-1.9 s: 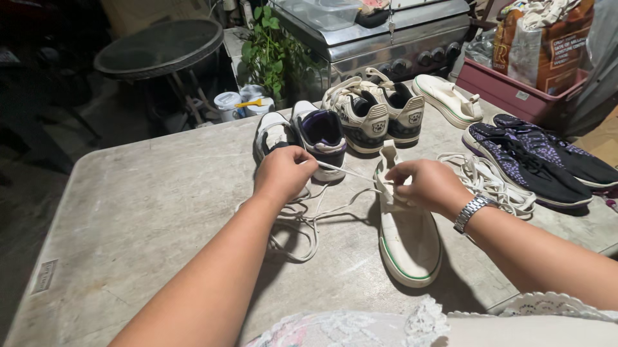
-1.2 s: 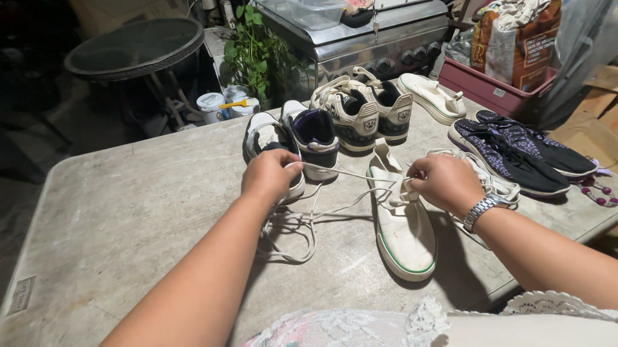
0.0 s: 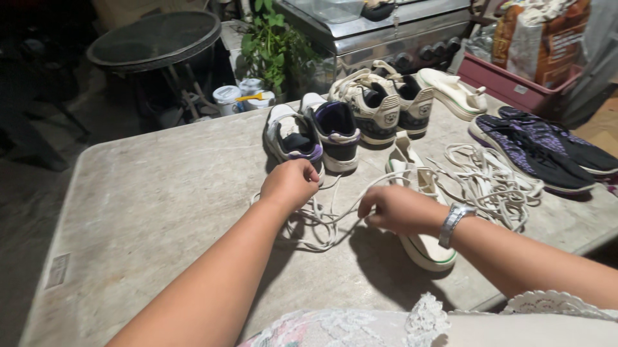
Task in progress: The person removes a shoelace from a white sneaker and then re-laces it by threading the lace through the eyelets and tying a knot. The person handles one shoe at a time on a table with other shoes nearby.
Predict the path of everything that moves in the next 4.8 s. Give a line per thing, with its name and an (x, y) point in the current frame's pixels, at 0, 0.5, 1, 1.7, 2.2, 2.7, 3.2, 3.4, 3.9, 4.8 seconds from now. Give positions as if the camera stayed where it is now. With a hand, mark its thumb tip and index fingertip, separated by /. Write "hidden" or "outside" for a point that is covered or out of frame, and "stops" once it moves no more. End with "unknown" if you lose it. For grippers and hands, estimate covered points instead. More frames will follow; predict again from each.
white shoelace: (359, 198) (377, 157) (379, 156) (374, 147) (377, 146) (360, 157) (355, 161) (367, 174) (370, 188) (444, 169)
left hand: (313, 186)/(313, 180) (367, 170)/(364, 180) (350, 137)/(347, 148) (344, 133)/(341, 145) (368, 147)/(360, 151) (313, 115)/(316, 136) (336, 126)/(347, 134) (360, 126)/(373, 136) (375, 144)/(380, 152) (442, 164)/(434, 160)
right hand: (372, 222)/(367, 218) (390, 160)/(389, 161) (404, 170)/(400, 165) (396, 166)/(391, 172) (385, 151)/(379, 157) (395, 180)/(395, 184) (370, 184)/(369, 178) (358, 185)/(357, 193) (377, 189)/(377, 197) (455, 154)/(452, 155)

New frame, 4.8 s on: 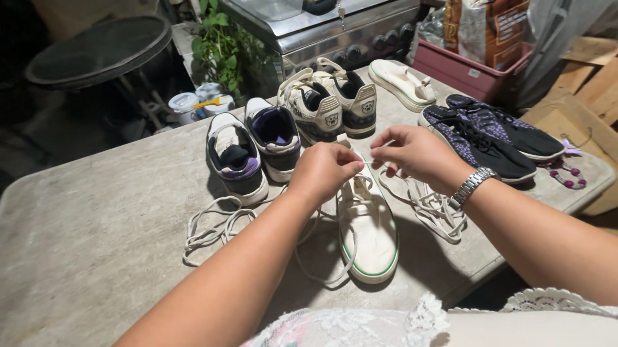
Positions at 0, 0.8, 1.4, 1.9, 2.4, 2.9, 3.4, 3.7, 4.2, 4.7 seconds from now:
white shoelace: (367, 172) (361, 185) (376, 182) (379, 183) (383, 175) (382, 171) (378, 173) (369, 176) stops
left hand: (362, 167)/(357, 163) (358, 184)/(349, 178) (375, 182)/(365, 181) (379, 179)/(373, 166) (369, 174)/(370, 161) (378, 148)/(380, 136) (367, 141)/(374, 120) (350, 133)/(352, 114) (347, 117)/(347, 106) (349, 118)/(349, 114)
right hand: (376, 154)/(376, 154) (356, 177)/(374, 187) (378, 170)/(384, 180) (389, 175)/(388, 183) (407, 150)/(406, 158) (424, 119)/(420, 132) (451, 91)/(443, 100) (442, 85)/(440, 94) (394, 170)/(397, 163) (384, 182)/(385, 183)

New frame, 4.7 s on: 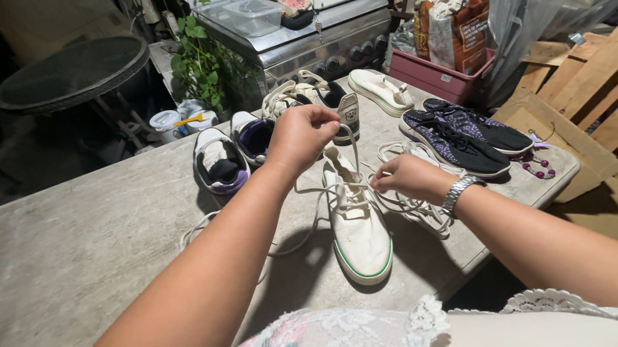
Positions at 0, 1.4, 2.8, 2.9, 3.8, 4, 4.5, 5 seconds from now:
white shoelace: (355, 182) (378, 174) (365, 179) (366, 177) (404, 155) (387, 170) (363, 181) (355, 186)
left hand: (337, 125)/(336, 121) (354, 166)/(345, 160) (347, 167)/(348, 158) (348, 169)/(349, 159) (376, 176)/(373, 171) (378, 167)/(374, 160) (340, 173)/(340, 169) (337, 193)/(351, 175)
right hand: (375, 185)/(376, 186) (451, 133)/(441, 144) (395, 157)/(393, 170) (402, 150)/(399, 164) (486, 104)/(479, 108) (455, 110)/(451, 118) (392, 172)/(382, 174) (366, 191)/(353, 172)

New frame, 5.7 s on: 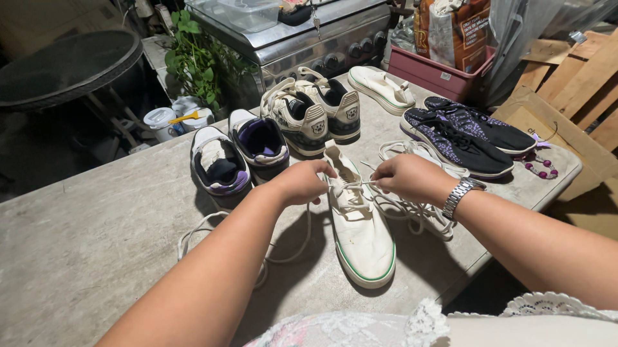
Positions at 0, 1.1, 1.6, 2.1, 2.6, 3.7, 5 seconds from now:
white shoelace: (351, 186) (356, 183) (355, 166) (354, 175) (350, 175) (346, 176) (350, 185)
left hand: (325, 188)/(333, 180) (336, 152)/(340, 148) (355, 137)/(357, 128) (373, 141)/(369, 140) (337, 129)/(343, 125) (265, 190)/(262, 172) (338, 179)/(341, 178)
right hand: (377, 184)/(376, 182) (381, 147)/(376, 147) (367, 147)/(361, 135) (363, 153)/(356, 134) (369, 156)/(360, 130) (454, 132)/(446, 128) (362, 190)/(340, 168)

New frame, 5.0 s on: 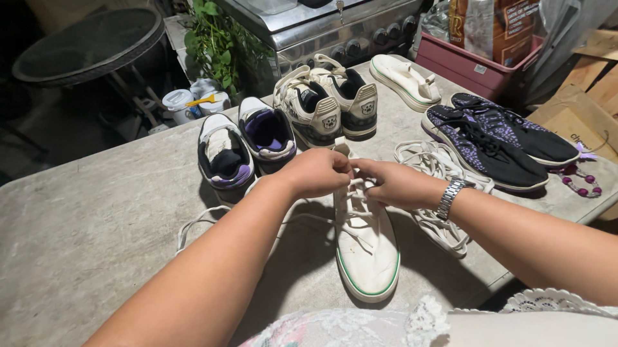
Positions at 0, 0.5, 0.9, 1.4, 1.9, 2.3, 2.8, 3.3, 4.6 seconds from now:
white shoelace: (354, 188) (363, 183) (362, 187) (366, 195) (366, 187) (360, 186) (361, 181) (362, 176) (354, 171)
left hand: (342, 181)/(345, 180) (346, 183)/(342, 186) (354, 184)/(348, 184) (349, 194)/(353, 189) (360, 180)/(362, 180) (364, 167)/(361, 175) (343, 193)/(349, 178) (355, 173)/(348, 174) (347, 147)/(342, 162)
right hand: (367, 195)/(346, 168) (377, 185)/(377, 178) (378, 188)/(371, 179) (379, 194)/(370, 184) (385, 182)/(372, 179) (375, 188)/(362, 183) (373, 186)/(373, 186) (377, 181)/(377, 173) (363, 170)/(368, 166)

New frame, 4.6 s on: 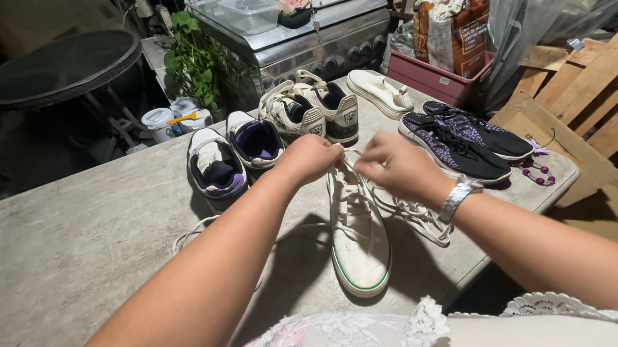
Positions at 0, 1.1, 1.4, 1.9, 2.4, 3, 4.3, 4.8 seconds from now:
white shoelace: (349, 173) (357, 172) (366, 166) (378, 156) (382, 166) (363, 177) (355, 182) (357, 182)
left hand: (340, 152)/(336, 167) (347, 157)/(340, 170) (342, 156)/(333, 168) (345, 154)/(337, 166) (345, 158)/(342, 165) (354, 156)/(351, 164) (320, 189)/(308, 191) (333, 143)/(323, 167)
right hand: (358, 171)/(361, 168) (375, 161)/(369, 169) (414, 118)/(423, 128) (445, 97)/(427, 89) (439, 101)/(431, 105) (372, 176)/(366, 159) (409, 177)/(407, 189) (393, 143)/(388, 158)

